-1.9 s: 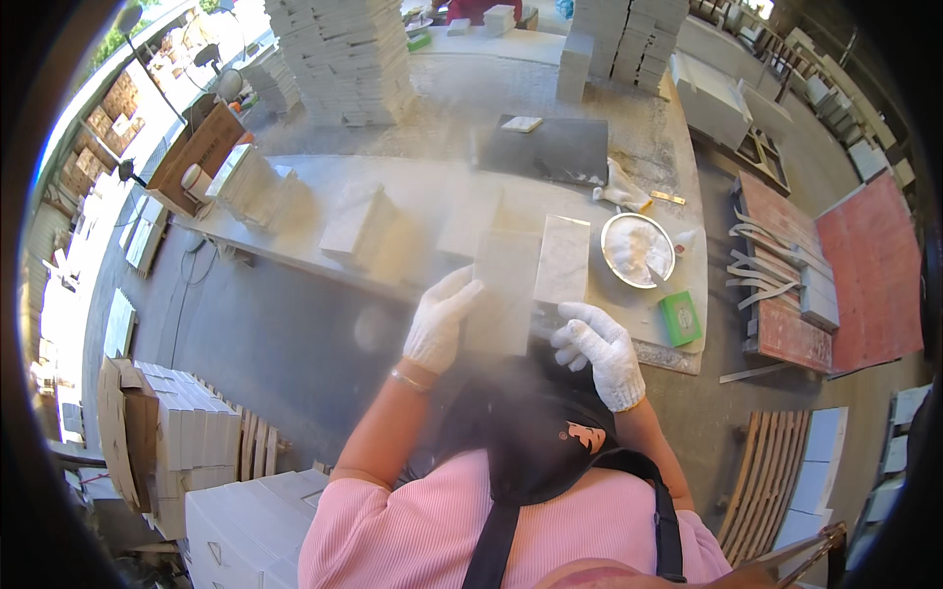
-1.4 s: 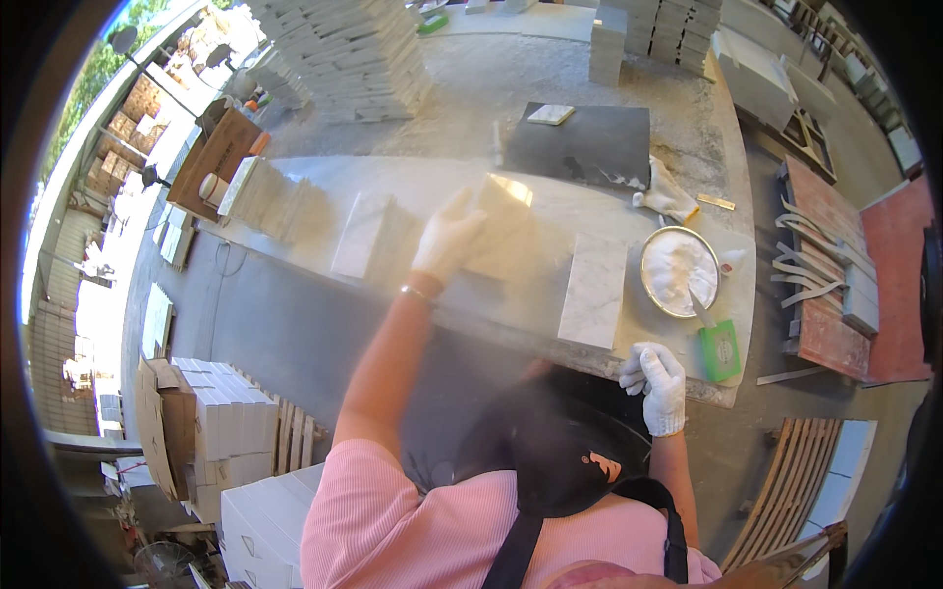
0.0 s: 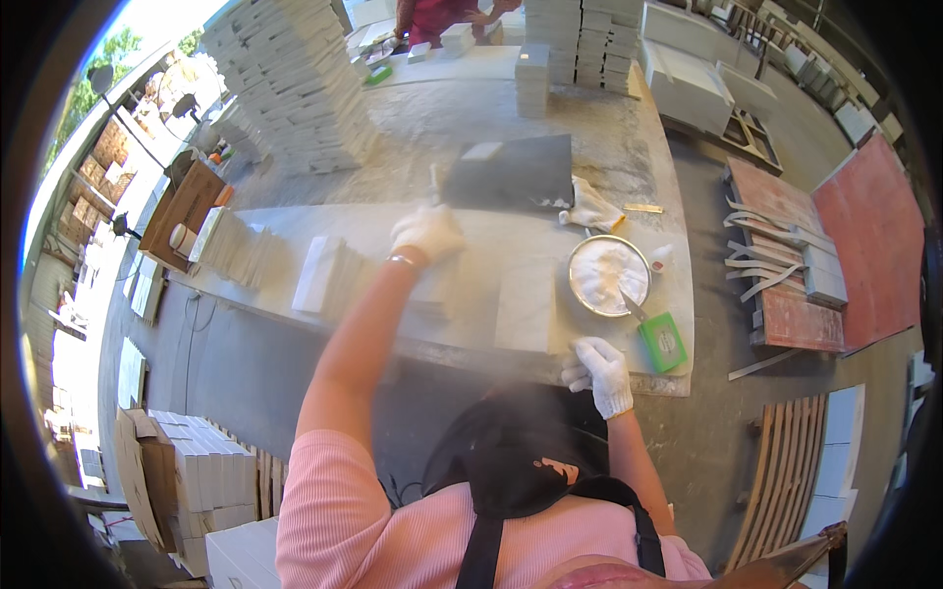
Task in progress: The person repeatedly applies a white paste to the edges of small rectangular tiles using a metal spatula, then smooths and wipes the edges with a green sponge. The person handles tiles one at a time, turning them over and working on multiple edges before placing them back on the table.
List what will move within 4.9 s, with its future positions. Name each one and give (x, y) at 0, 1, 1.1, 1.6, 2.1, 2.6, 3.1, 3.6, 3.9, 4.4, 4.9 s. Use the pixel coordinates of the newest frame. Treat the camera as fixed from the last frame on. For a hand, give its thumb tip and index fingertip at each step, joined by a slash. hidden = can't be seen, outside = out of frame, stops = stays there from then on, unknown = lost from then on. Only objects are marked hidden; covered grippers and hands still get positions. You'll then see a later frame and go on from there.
left hand: (466, 241)/(444, 226) (459, 232)/(451, 230) (461, 237)/(452, 232) (464, 242)/(452, 236) (460, 238)/(455, 238) (462, 231)/(453, 220) (453, 308)/(425, 261) (540, 333)/(542, 294) (575, 295)/(572, 253) (527, 401)/(534, 382) (506, 358)/(495, 320)
right hand: (580, 344)/(573, 347) (586, 344)/(577, 346) (586, 344)/(577, 347) (587, 347)/(578, 349) (587, 346)/(579, 348) (582, 344)/(574, 345) (577, 346)/(569, 347) (599, 346)/(593, 339) (598, 350)/(594, 338) (587, 353)/(586, 340) (560, 359)/(565, 340)

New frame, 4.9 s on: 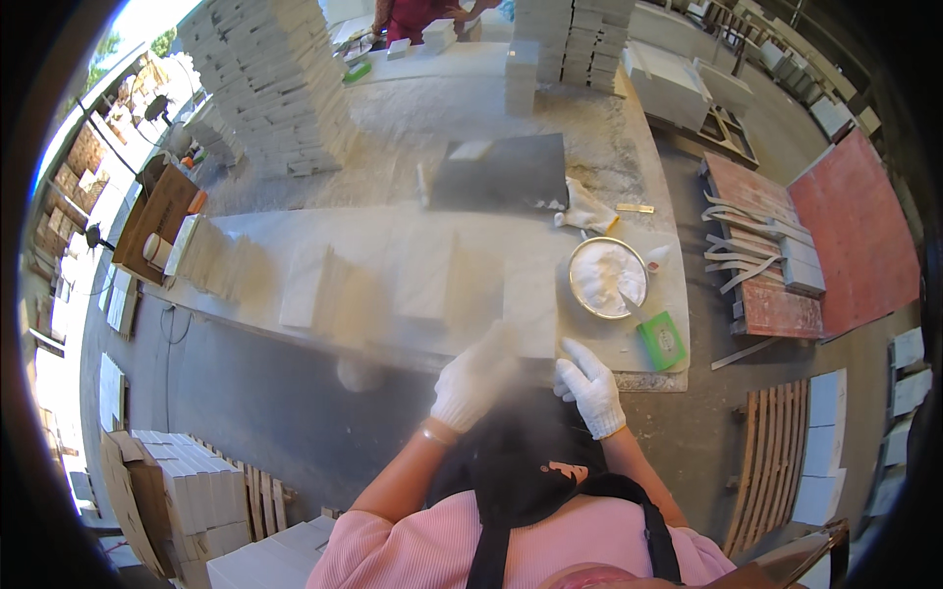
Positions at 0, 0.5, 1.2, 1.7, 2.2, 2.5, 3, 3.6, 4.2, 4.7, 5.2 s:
white marble tile: (529, 311) (532, 312) (528, 334) (534, 365) (549, 386) (558, 384) (557, 387) (591, 369) (564, 381) (563, 354) (559, 335)
left hand: (507, 364)/(493, 325) (505, 367)/(503, 343) (481, 366)/(489, 350) (510, 359)/(519, 335) (521, 382)/(530, 364) (528, 378)/(537, 370) (522, 335)/(534, 335) (515, 355)/(531, 346) (532, 364)/(540, 349) (542, 348)/(548, 345) (538, 326)/(548, 331)
right hand: (561, 362)/(563, 343) (556, 371)/(554, 353) (536, 360)/(529, 371) (537, 402)/(526, 398) (604, 340)/(593, 322) (564, 383)/(557, 355) (564, 388)/(558, 360) (604, 369)/(596, 347) (607, 351)/(597, 340) (581, 386)/(579, 356) (561, 389)/(611, 322)

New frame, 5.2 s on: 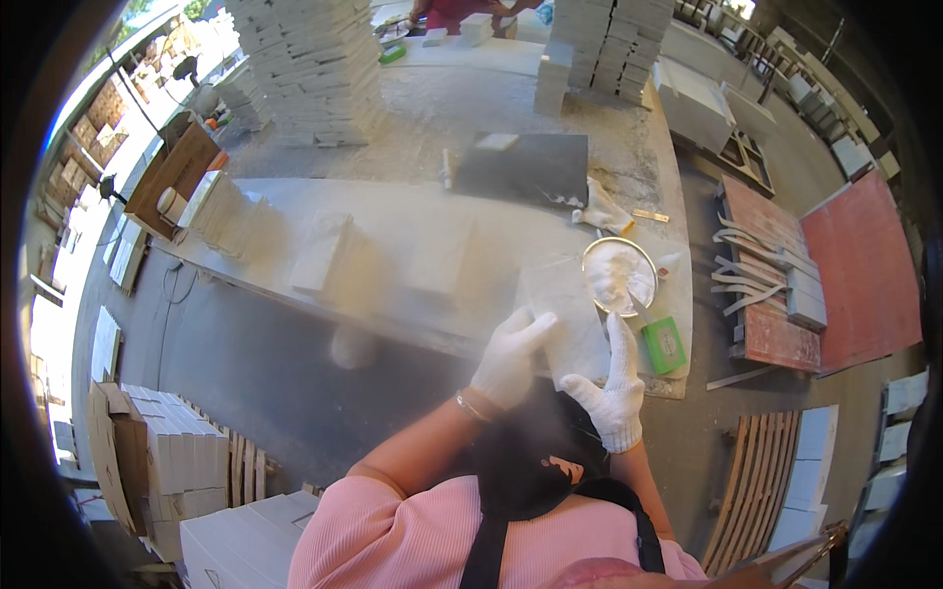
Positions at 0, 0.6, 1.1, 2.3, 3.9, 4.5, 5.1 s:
white marble tile: (567, 324) (569, 325) (572, 335) (545, 312) (545, 334) (533, 319) (527, 325)
metal spatula: (637, 305) (637, 305) (637, 305) (637, 305) (627, 303) (649, 306) (606, 360)
left hand: (548, 312)/(557, 320) (545, 315)/(562, 310) (523, 293)/(553, 295) (483, 271)/(560, 278) (543, 320)/(543, 310) (535, 299)/(534, 301) (527, 305)/(524, 313)
right hand: (563, 379)/(619, 318) (598, 362)/(592, 337) (602, 372)/(593, 349) (662, 367)/(654, 357) (619, 313)/(621, 296) (652, 333)/(661, 307) (613, 371)/(609, 365)

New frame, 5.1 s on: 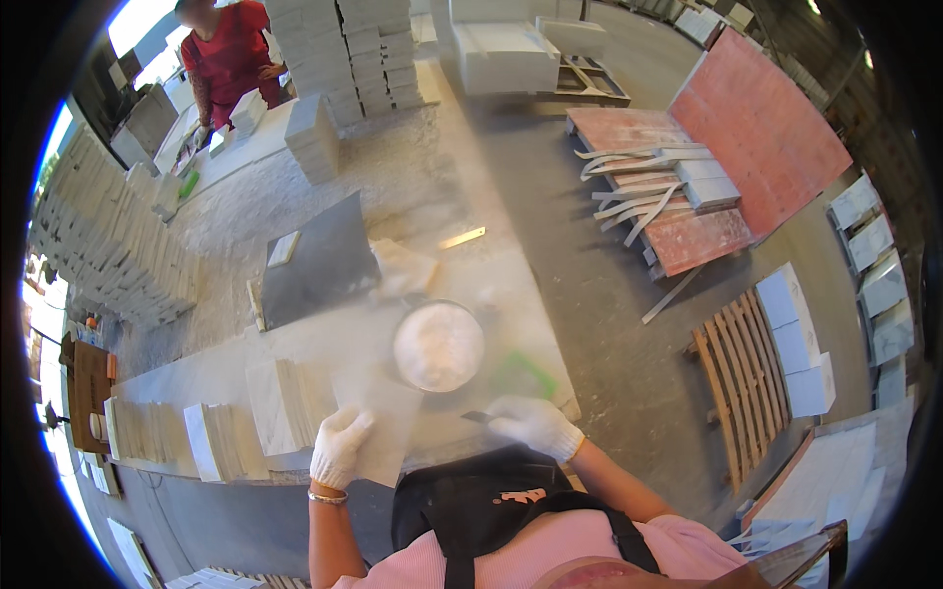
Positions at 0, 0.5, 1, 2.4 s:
white marble tile: (382, 430) (390, 433) (381, 417) (404, 417)
metal spatula: (479, 418) (490, 414) (492, 429) (433, 413)
left hand: (368, 417)/(376, 417) (373, 415)/(379, 417) (371, 400)/(377, 399) (397, 401)/(398, 386)
right hand: (492, 425)/(488, 416) (506, 422)/(500, 414) (514, 444)/(501, 418) (462, 418)/(455, 395)

